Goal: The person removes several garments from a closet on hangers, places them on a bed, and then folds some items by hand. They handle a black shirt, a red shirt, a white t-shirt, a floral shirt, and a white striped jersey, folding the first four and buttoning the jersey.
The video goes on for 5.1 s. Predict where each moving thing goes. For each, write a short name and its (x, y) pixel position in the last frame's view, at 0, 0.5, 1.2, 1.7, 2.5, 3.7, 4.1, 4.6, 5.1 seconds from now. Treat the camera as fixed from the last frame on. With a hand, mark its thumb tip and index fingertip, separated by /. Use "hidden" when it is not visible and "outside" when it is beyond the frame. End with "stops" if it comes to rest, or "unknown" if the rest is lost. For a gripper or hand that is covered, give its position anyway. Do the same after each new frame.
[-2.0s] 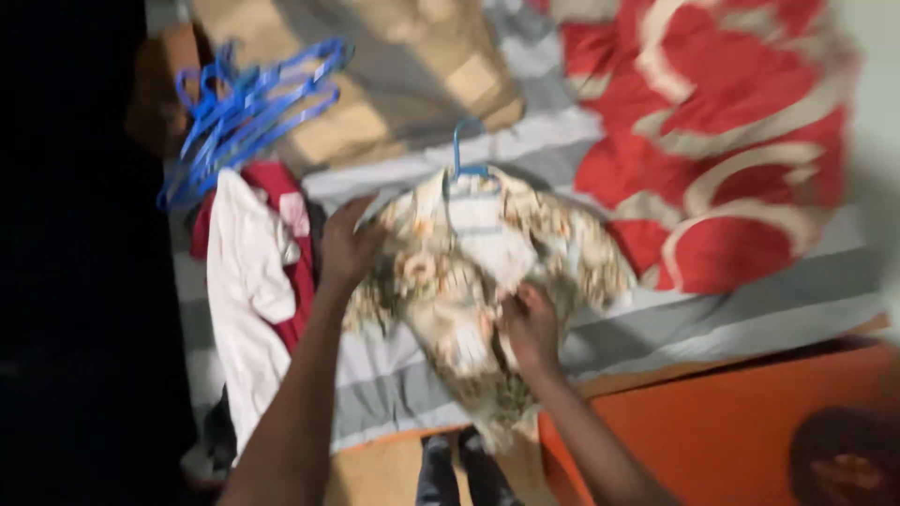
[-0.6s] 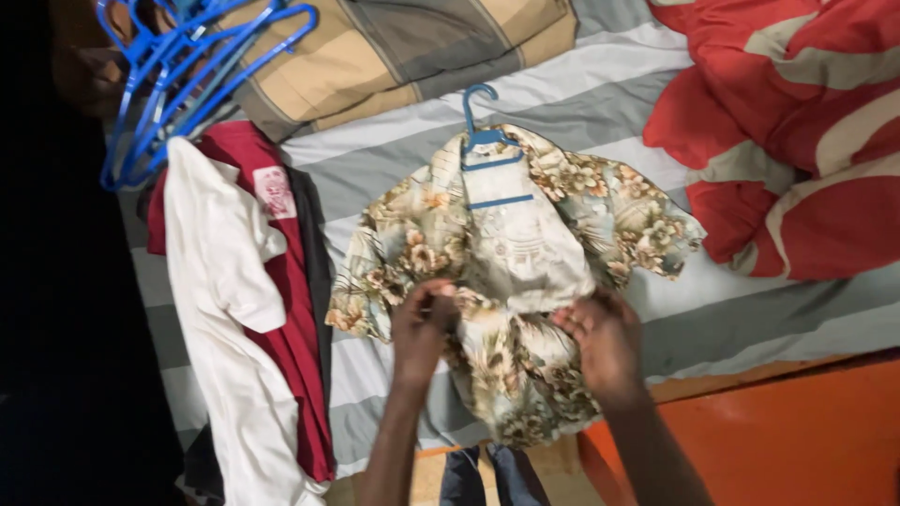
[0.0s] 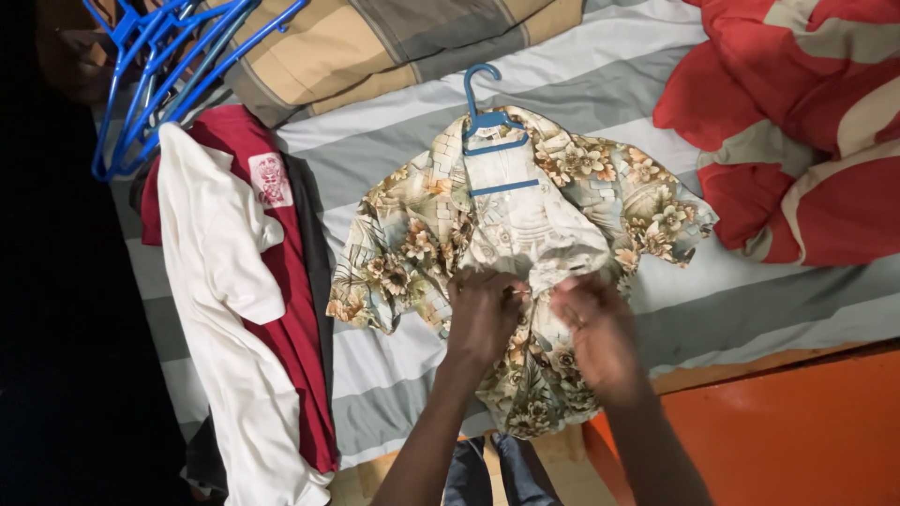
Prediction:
floral shirt: (517, 253) (519, 246) (519, 253) (513, 239) (517, 226) (503, 221) (511, 220) (509, 221) (516, 212)
left hand: (521, 299)/(527, 288) (523, 301)/(515, 291) (480, 297)/(470, 318) (535, 299)/(525, 297) (518, 298)/(514, 293) (522, 298)/(514, 284) (518, 304)/(515, 298) (510, 300)/(515, 303) (459, 300)/(457, 325)
right hand: (570, 292)/(573, 285) (535, 299)/(532, 296) (602, 292)/(602, 285) (574, 289)/(574, 278) (535, 303)/(530, 311) (585, 274)/(576, 276) (533, 296)/(530, 308) (528, 306)/(523, 308) (677, 285)/(666, 274)

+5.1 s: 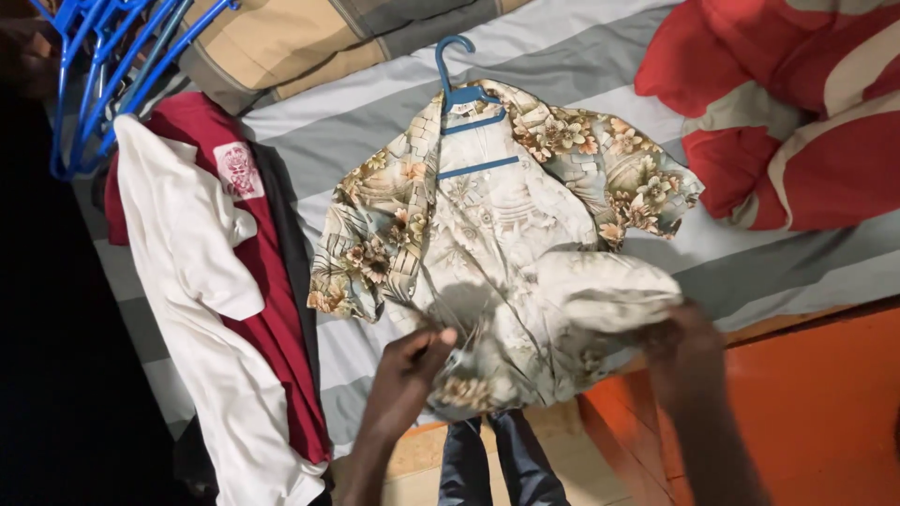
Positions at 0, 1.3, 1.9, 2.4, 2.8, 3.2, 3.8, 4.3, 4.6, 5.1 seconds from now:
floral shirt: (499, 246) (511, 291) (514, 317) (535, 303) (535, 303) (535, 303) (535, 303) (492, 299) (470, 378) outside
teal-blue plastic hanger: (471, 118) (475, 174) (505, 209) (418, 241) (377, 279) (390, 237) (200, 155) stops
left hand: (447, 336)/(446, 361) (374, 225)/(367, 234) (443, 292)/(411, 263) (433, 310)/(450, 300) (351, 318)/(375, 311) (369, 266)/(390, 262) (454, 233)/(455, 235) (451, 239)/(445, 236) (386, 304)/(379, 297) outside
right hand: (667, 309)/(655, 298) (454, 249)/(437, 229) (487, 287)/(475, 269) (382, 315)/(367, 280) (464, 314)/(468, 300) (503, 262)/(499, 263) (506, 187)/(509, 159) (567, 241)/(566, 228) (616, 280)/(604, 252) outside/(702, 484)

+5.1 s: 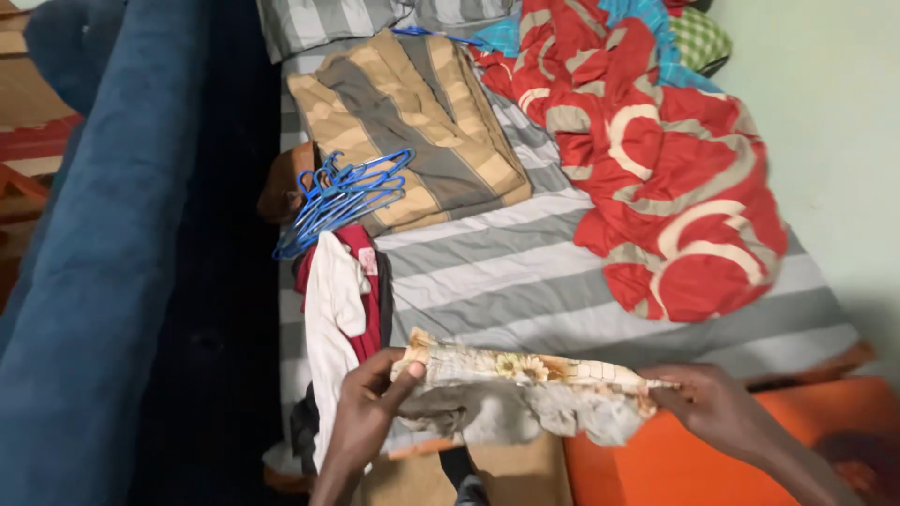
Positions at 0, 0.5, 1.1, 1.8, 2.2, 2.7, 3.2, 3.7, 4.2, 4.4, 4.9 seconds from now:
floral shirt: (523, 394) (540, 462) (457, 434) (363, 343) (366, 315) stops
left hand: (420, 368)/(426, 364) (440, 454)/(443, 451) (451, 452)/(438, 433) (278, 214)/(280, 215) (369, 339)/(345, 329) (306, 354)/(340, 343) (401, 431)/(463, 421) outside outside outside unknown
right hand: (645, 399)/(632, 390) (651, 441)/(645, 424) (467, 448)/(461, 436) (321, 360)/(344, 338) (348, 405)/(363, 391) (462, 387)/(447, 364) outside outside unknown

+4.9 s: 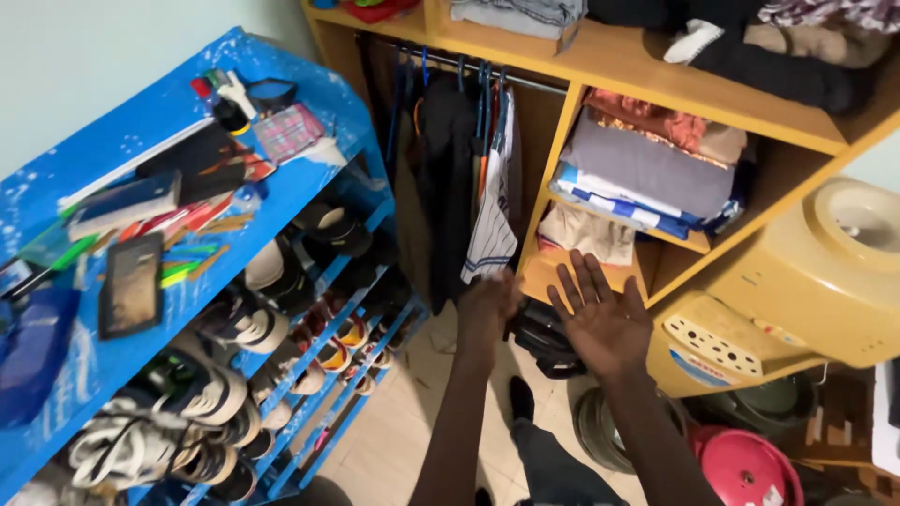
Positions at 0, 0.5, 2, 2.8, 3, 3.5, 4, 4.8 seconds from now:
white pinstriped Bulls jersey: (495, 204) (478, 212) (497, 224) (413, 333) (372, 410) outside outside outside
teal-blue plastic hanger: (499, 96) hidden (473, 134) (358, 334) (334, 446) outside outside outside
left hand: (495, 277)/(509, 276) (481, 201)/(464, 175) (445, 228)/(441, 216) (333, 442)/(320, 419) outside outside outside outside
right hand: (633, 275)/(587, 258) (571, 205)/(540, 200) (543, 221)/(532, 216) (417, 277)/(413, 226) (382, 338)/(369, 316) outside outside outside

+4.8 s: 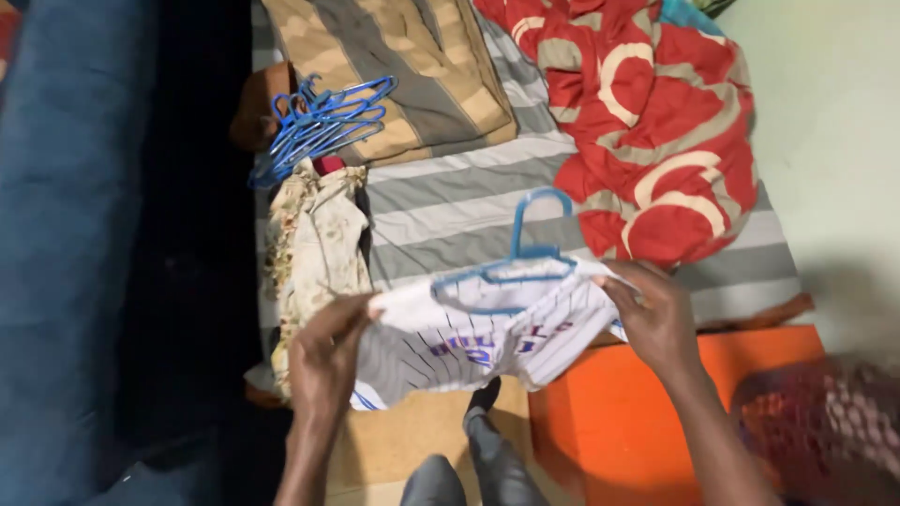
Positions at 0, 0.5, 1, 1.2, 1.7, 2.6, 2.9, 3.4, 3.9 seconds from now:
white pinstriped Bulls jersey: (485, 337) (489, 224) (495, 214) (495, 214) (499, 219) (492, 213) (494, 218) stops
teal-blue plastic hanger: (517, 278) (500, 97) (491, 72) stops
left hand: (378, 320)/(375, 300) (416, 140)/(413, 131) (442, 150)/(452, 133) (472, 163)/(481, 140) (486, 150)/(486, 140) (485, 150)/(486, 142) (488, 155)/(489, 148) (487, 172)/(491, 161) (495, 182)/(498, 178)
right hand: (602, 284)/(605, 270) (547, 134)/(555, 134) (516, 157)/(515, 157) (497, 166)/(501, 165) (489, 165)/(495, 150) (495, 156)/(496, 153) (497, 159)/(498, 155) (497, 193)/(514, 187) (506, 191)/(510, 189)

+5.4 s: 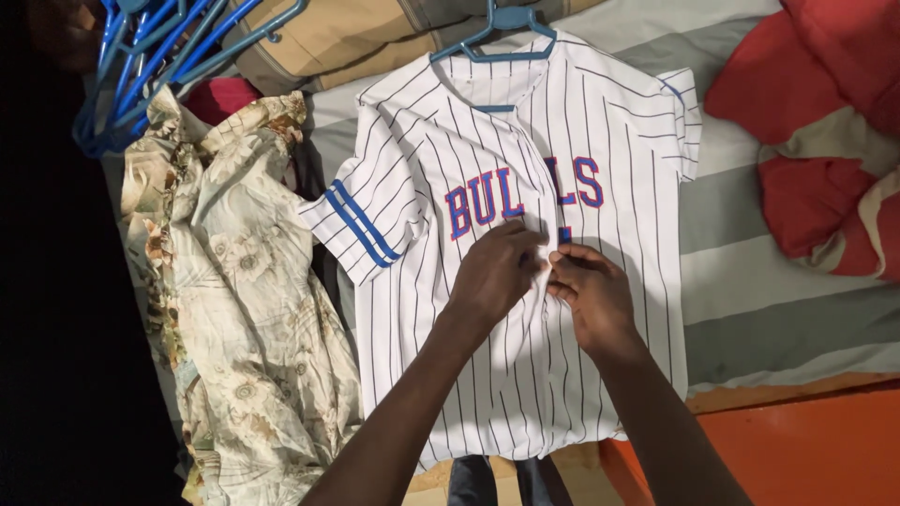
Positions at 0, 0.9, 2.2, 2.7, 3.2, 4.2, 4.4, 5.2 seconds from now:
white pinstriped Bulls jersey: (523, 250) (529, 238) (524, 225) (521, 227) (500, 240) (526, 230) (535, 228) (557, 228)
left hand: (540, 265)/(540, 242) (507, 274)/(533, 240) (506, 299)/(515, 279) (532, 345)/(540, 331) (540, 361)/(544, 347) (529, 334)/(533, 325) (534, 338)/(540, 330) (560, 380)/(573, 362)
right hand: (559, 260)/(559, 249) (587, 267)/(590, 262) (578, 293)/(575, 293) (533, 353)/(547, 352) (557, 357)/(554, 354) (546, 341)/(542, 340) (547, 342)/(545, 343) (596, 360)/(599, 353)

